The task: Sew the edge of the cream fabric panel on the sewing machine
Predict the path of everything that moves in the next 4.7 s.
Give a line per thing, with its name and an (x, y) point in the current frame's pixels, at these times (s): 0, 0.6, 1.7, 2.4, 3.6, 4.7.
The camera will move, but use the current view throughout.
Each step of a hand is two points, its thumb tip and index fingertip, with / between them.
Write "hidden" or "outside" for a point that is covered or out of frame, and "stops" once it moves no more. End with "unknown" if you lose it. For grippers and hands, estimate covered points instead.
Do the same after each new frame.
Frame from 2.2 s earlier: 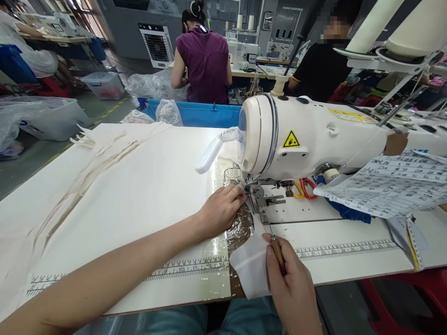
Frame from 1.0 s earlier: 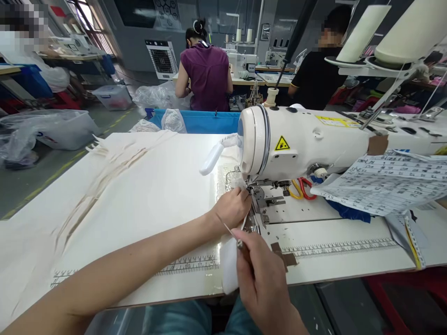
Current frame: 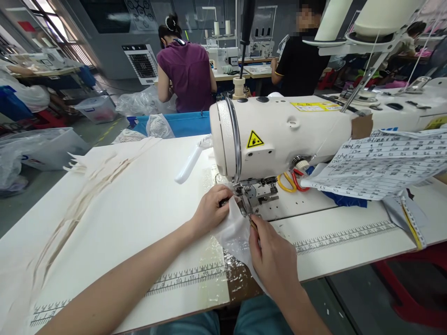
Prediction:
wooden-handled awl: (252, 221) (251, 221) (251, 221) (270, 277) (257, 250) (254, 245)
cream fabric panel: (237, 234) (235, 234) (236, 236) (246, 263) (247, 253) (238, 239)
left hand: (236, 197)/(237, 202) (232, 199)/(236, 202) (232, 203)/(239, 207) (234, 219)/(243, 207) (240, 231)/(246, 210) (239, 222)/(242, 207)
right hand: (256, 227)/(250, 216) (255, 228)/(250, 215) (257, 231)/(253, 218) (271, 288)/(263, 268) (263, 257)/(254, 246) (256, 252)/(250, 241)

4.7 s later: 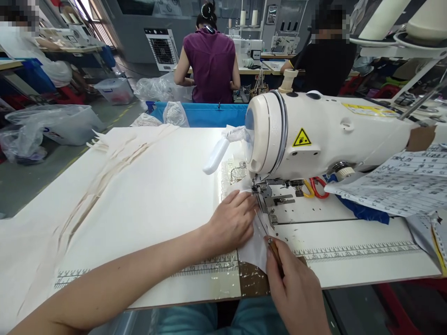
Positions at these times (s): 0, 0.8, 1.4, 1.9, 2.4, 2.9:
wooden-handled awl: (272, 246) (308, 257) (311, 256) (310, 256) (262, 241) (260, 234)
cream fabric panel: (254, 237) (247, 199) (242, 190) (240, 183) (238, 178) (238, 178)
left hand: (254, 220)/(258, 205) (257, 230)/(259, 211) (259, 233)/(259, 214) (258, 226)/(259, 206) (254, 217)/(252, 207) (252, 214)/(251, 208)
right hand: (274, 252)/(266, 241) (299, 257)/(293, 246) (299, 257)/(296, 245) (299, 253)/(301, 238) (256, 237)/(252, 228) (256, 231)/(252, 222)

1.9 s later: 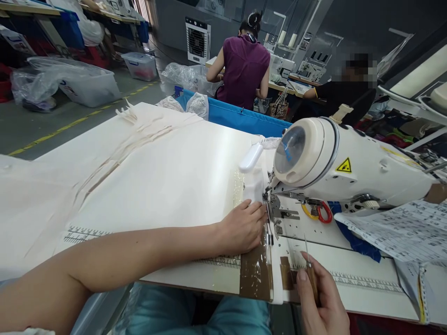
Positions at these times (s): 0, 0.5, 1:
wooden-handled awl: (310, 272) (270, 247) (267, 240)
left hand: (264, 233)/(267, 214) (262, 223)/(259, 214) (260, 220)/(258, 214)
right hand: (302, 267)/(302, 254) (266, 242)/(261, 232) (265, 237)/(260, 228)

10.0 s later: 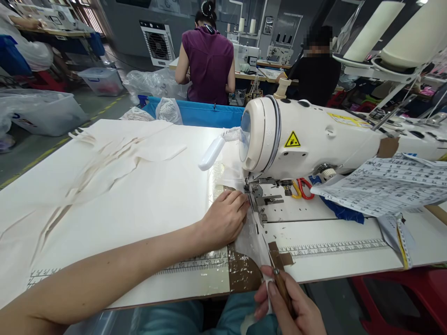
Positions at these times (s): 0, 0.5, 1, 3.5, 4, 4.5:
wooden-handled awl: hidden hidden (261, 270) hidden hidden (287, 277)
cream fabric panel: (258, 253) (264, 265) (245, 280) (272, 293) (255, 285) (254, 278)
left hand: (243, 216)/(250, 203) (242, 208)/(248, 200) (243, 193)/(242, 197) (240, 212)/(249, 206) (235, 207)/(250, 201) (238, 201)/(249, 200)

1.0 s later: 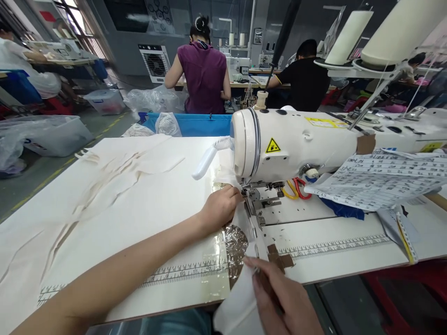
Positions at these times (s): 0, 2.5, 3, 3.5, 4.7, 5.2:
wooden-handled awl: (258, 273) hidden hidden (287, 279) (271, 242) (265, 240)
cream fabric panel: (244, 284) (273, 296) (256, 290) (254, 282) (249, 253) (243, 247)
left hand: (240, 198)/(240, 201) (238, 217)/(247, 211) (233, 212)/(247, 205) (236, 206)/(246, 204) (237, 209)/(246, 208) (236, 208)/(245, 203)

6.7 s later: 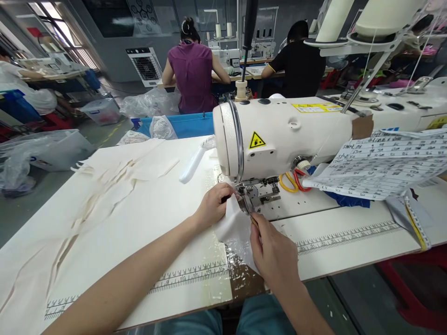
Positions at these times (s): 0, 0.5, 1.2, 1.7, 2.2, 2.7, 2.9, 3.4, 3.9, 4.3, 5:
wooden-handled awl: (253, 221) (252, 219) (251, 218) (251, 219) (273, 276) (279, 275) (274, 265) (269, 253) (261, 249) (255, 239) (258, 249)
cream fabric panel: (237, 231) (236, 230) (236, 230) (237, 232) (248, 263) (251, 261) (252, 259) (253, 256) (252, 253) (246, 242) (243, 240)
left hand: (236, 196)/(237, 201) (236, 196)/(237, 200) (235, 196)/(238, 198) (235, 197)/(241, 200) (236, 209)/(244, 207) (230, 215)/(246, 207) (236, 216)/(246, 204) (240, 223)/(245, 204) (243, 230)/(248, 209) (239, 221)/(244, 206) (243, 222)/(243, 210)
right hand: (258, 225)/(252, 215) (257, 225)/(251, 214) (257, 224)/(251, 214) (257, 223)/(252, 212) (276, 286)/(267, 270) (282, 286)/(271, 267) (281, 278)/(271, 259) (277, 263)/(266, 250) (271, 259)/(258, 245) (263, 247)/(252, 237) (260, 255)/(251, 242)

